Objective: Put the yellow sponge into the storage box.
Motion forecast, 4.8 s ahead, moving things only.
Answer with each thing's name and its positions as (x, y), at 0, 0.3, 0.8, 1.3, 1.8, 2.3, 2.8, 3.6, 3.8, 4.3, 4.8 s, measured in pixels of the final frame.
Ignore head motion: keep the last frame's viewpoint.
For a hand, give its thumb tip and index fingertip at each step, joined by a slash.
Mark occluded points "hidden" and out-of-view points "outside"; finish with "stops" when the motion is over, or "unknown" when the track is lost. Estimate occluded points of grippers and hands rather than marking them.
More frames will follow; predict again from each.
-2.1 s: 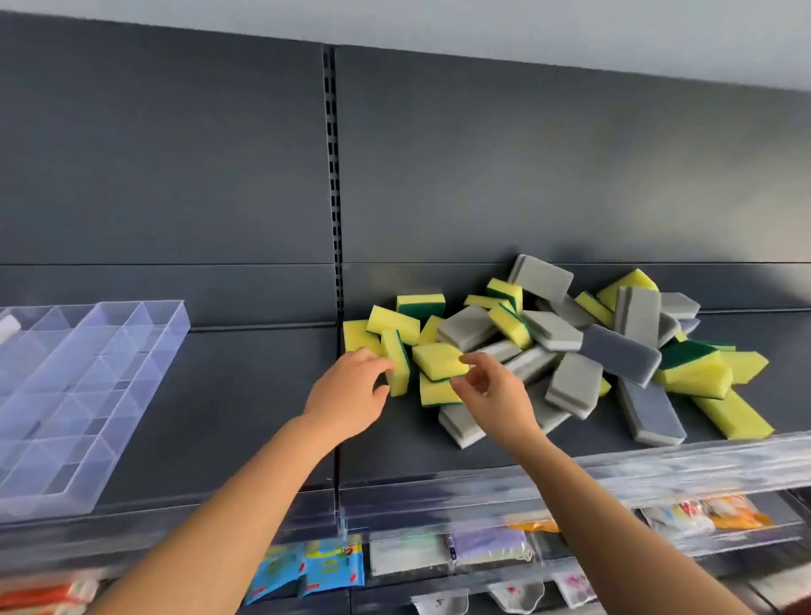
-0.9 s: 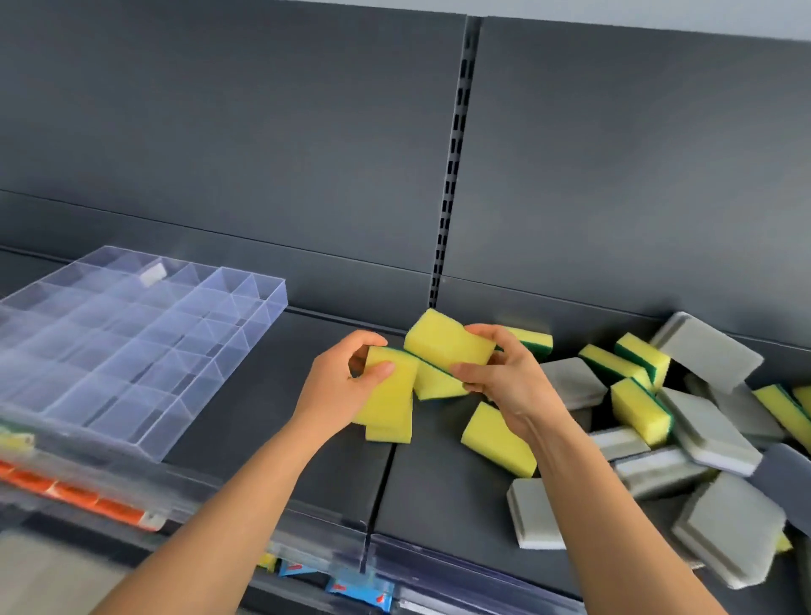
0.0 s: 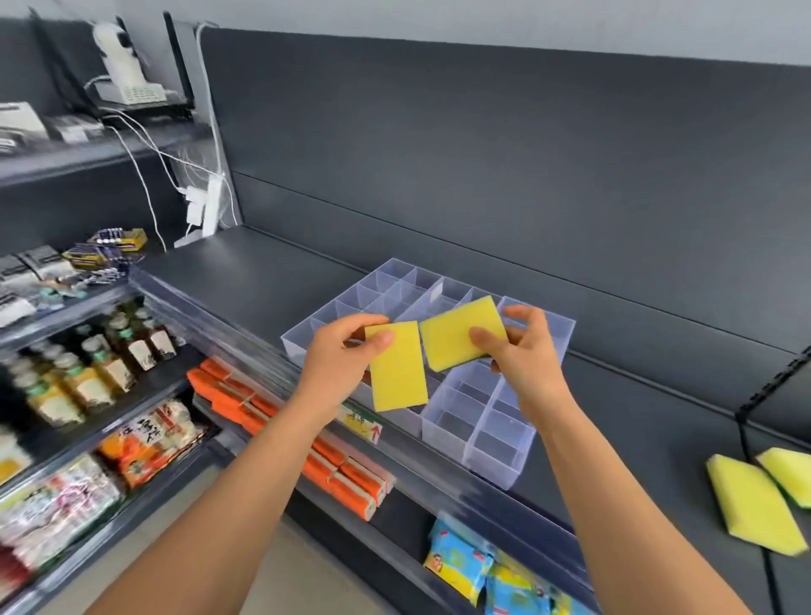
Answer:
yellow sponge with green pad: (397, 365) (364, 315) (372, 261) (393, 249) (399, 265) stops
yellow sponge with green pad: (463, 334) (421, 293) (421, 259) (422, 264) (421, 278) stops
yellow sponge with green pad: (789, 473) (789, 473) (789, 473) (789, 473) (789, 473) (789, 473) (789, 473) (789, 473) (789, 473) outside outside
left hand: (388, 331)/(392, 318) (355, 289)/(359, 279) (368, 245)/(370, 230) (390, 238)/(397, 227) (394, 255)/(402, 247) (391, 255)/(401, 250) (399, 262)/(404, 257) (606, 415)/(621, 406) (668, 450)/(688, 450) outside outside
right hand: (473, 329)/(498, 309) (431, 286)/(436, 270) (428, 250)/(430, 233) (429, 257)/(427, 243) (428, 273)/(428, 263) (435, 272)/(432, 265) (447, 288)/(457, 273) (690, 505)/(715, 481) (755, 550)/(784, 527) outside outside

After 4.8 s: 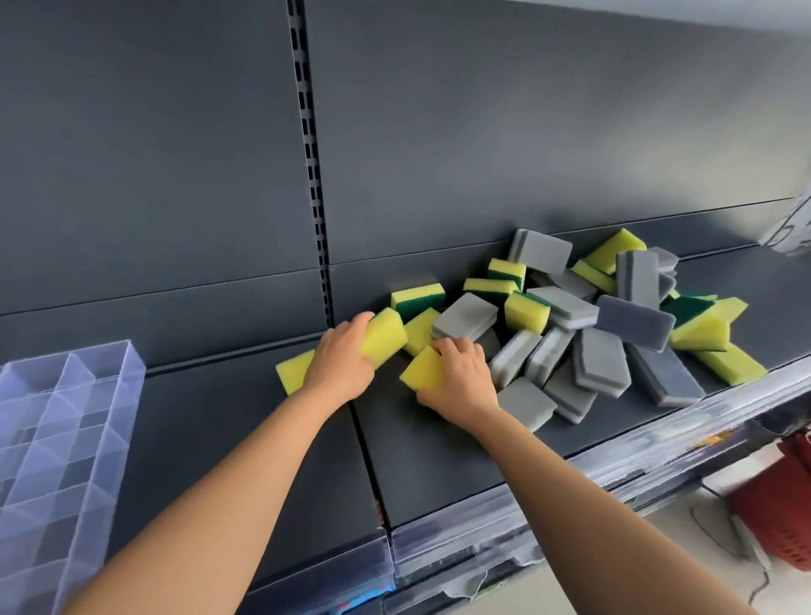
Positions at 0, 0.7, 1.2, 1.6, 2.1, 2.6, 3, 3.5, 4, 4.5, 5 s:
yellow sponge with green pad: (381, 337) (172, 437) outside outside outside outside outside outside outside outside outside
yellow sponge with green pad: (426, 369) (251, 430) outside outside outside outside outside outside outside outside outside
left hand: (365, 355)/(367, 312) (151, 423)/(127, 405) outside outside outside outside outside outside outside outside outside
right hand: (413, 391)/(432, 347) (255, 398)/(253, 362) outside outside outside outside outside outside outside stops

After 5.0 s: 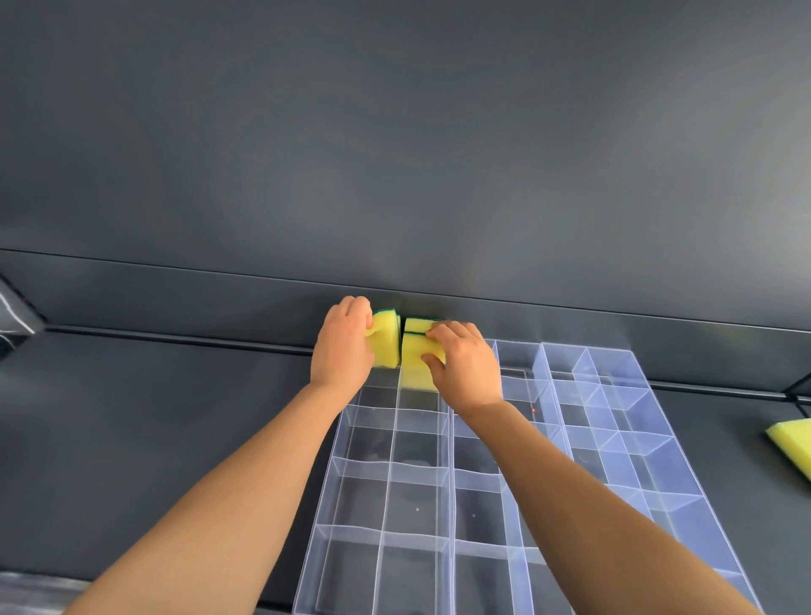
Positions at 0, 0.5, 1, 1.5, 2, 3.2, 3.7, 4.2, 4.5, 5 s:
yellow sponge with green pad: (383, 339) (384, 346) stops
yellow sponge with green pad: (793, 445) (793, 445) (793, 445) (793, 445) (793, 445) outside outside outside outside outside
left hand: (342, 343)/(364, 326) (361, 341)/(369, 330) (366, 357)/(368, 357) (379, 341)/(388, 332) (549, 383)/(557, 369) outside/(809, 426) outside outside outside outside
right hand: (426, 351)/(430, 334) (427, 350)/(430, 331) (436, 363)/(423, 342) (461, 362)/(453, 330) (651, 438)/(659, 402) outside outside outside outside (653, 583)/(667, 543)

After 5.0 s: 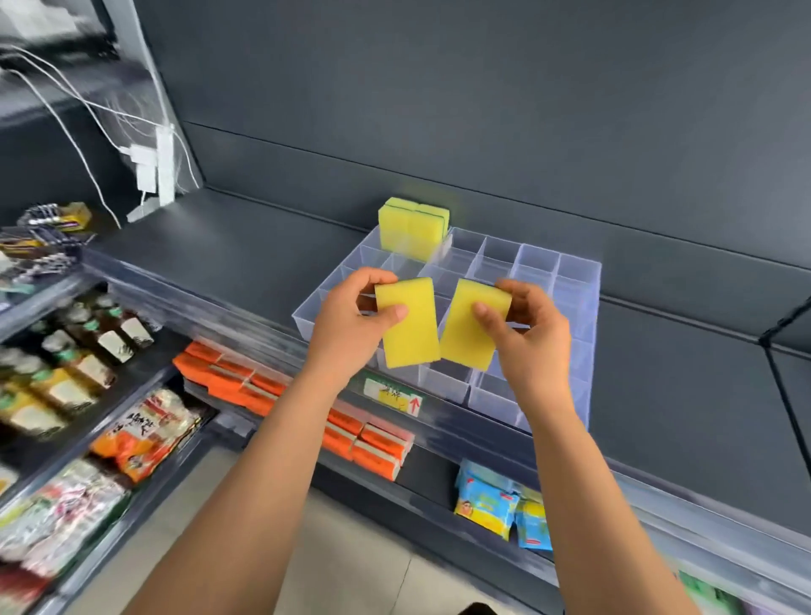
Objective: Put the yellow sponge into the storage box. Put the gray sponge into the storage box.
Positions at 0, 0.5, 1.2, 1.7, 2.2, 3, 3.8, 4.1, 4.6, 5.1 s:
yellow sponge with green pad: (408, 322) (364, 240) (385, 225) (391, 239) (389, 238) stops
yellow sponge with green pad: (474, 325) (411, 239) (416, 228) (417, 245) stops
left hand: (403, 308)/(400, 282) (358, 231)/(357, 210) (382, 215)/(388, 202) (383, 233)/(386, 220) (403, 230)/(405, 218) (637, 348)/(666, 338) outside outside outside outside
right hand: (478, 304)/(495, 285) (415, 225)/(427, 213) (420, 220)/(430, 209) (423, 242)/(431, 230) (438, 248)/(457, 232) (702, 425)/(740, 405) outside outside outside outside

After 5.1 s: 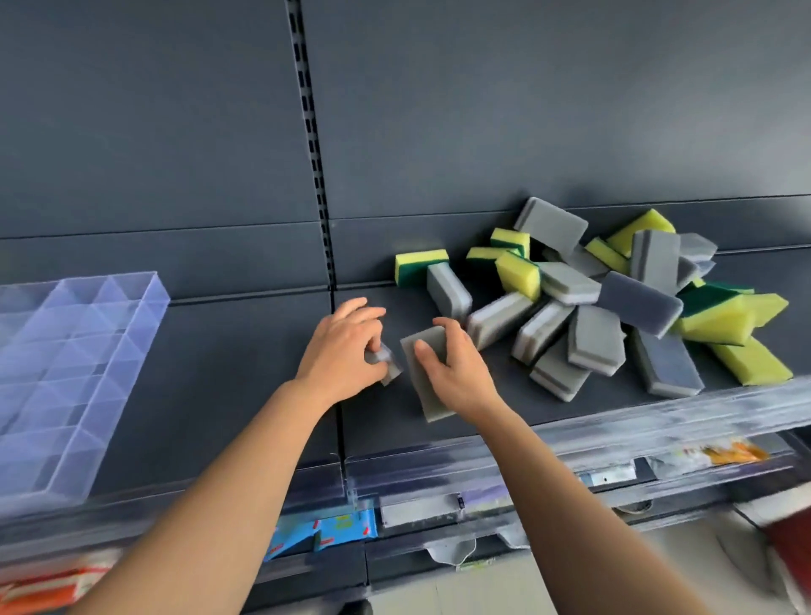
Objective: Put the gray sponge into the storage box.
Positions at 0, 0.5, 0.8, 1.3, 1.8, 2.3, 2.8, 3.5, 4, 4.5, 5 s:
gray sponge: (384, 361) (288, 353) (212, 358) outside outside outside outside outside outside outside outside
gray sponge: (431, 373) (328, 360) (255, 365) (45, 339) outside outside (14, 284) (5, 284) (9, 276) stops
left hand: (380, 365)/(370, 356) (272, 347)/(282, 324) (204, 353)/(203, 319) outside outside outside outside outside outside (137, 307)/(152, 292) (320, 323)/(341, 311)
right hand: (418, 342)/(432, 321) (322, 328)/(339, 309) (254, 331)/(275, 311) (48, 314)/(77, 282) outside/(13, 238) outside (25, 281)/(30, 257) (25, 285)/(25, 268) (47, 296)/(63, 266) (210, 330)/(235, 305) (393, 370)/(414, 341)

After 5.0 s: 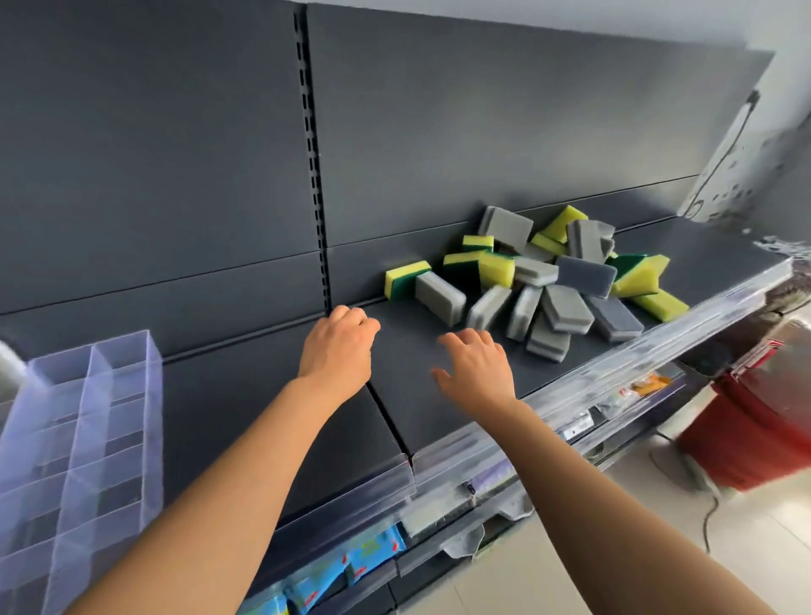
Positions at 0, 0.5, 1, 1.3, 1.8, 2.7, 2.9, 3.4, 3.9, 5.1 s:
gray sponge: (440, 298) (440, 298) (433, 292) (404, 319) (297, 407) outside outside outside outside outside
gray sponge: (488, 308) (488, 308) (476, 295) (459, 295) (358, 364) outside outside outside outside outside
left hand: (360, 340)/(374, 325) (442, 305)/(461, 273) (442, 290)/(435, 272) (412, 299)/(394, 279) (287, 379)/(270, 361) outside outside outside outside outside
right hand: (432, 366)/(441, 338) (490, 326)/(474, 291) (477, 302)/(475, 279) (457, 296)/(461, 269) (362, 345)/(356, 315) outside outside outside outside outside

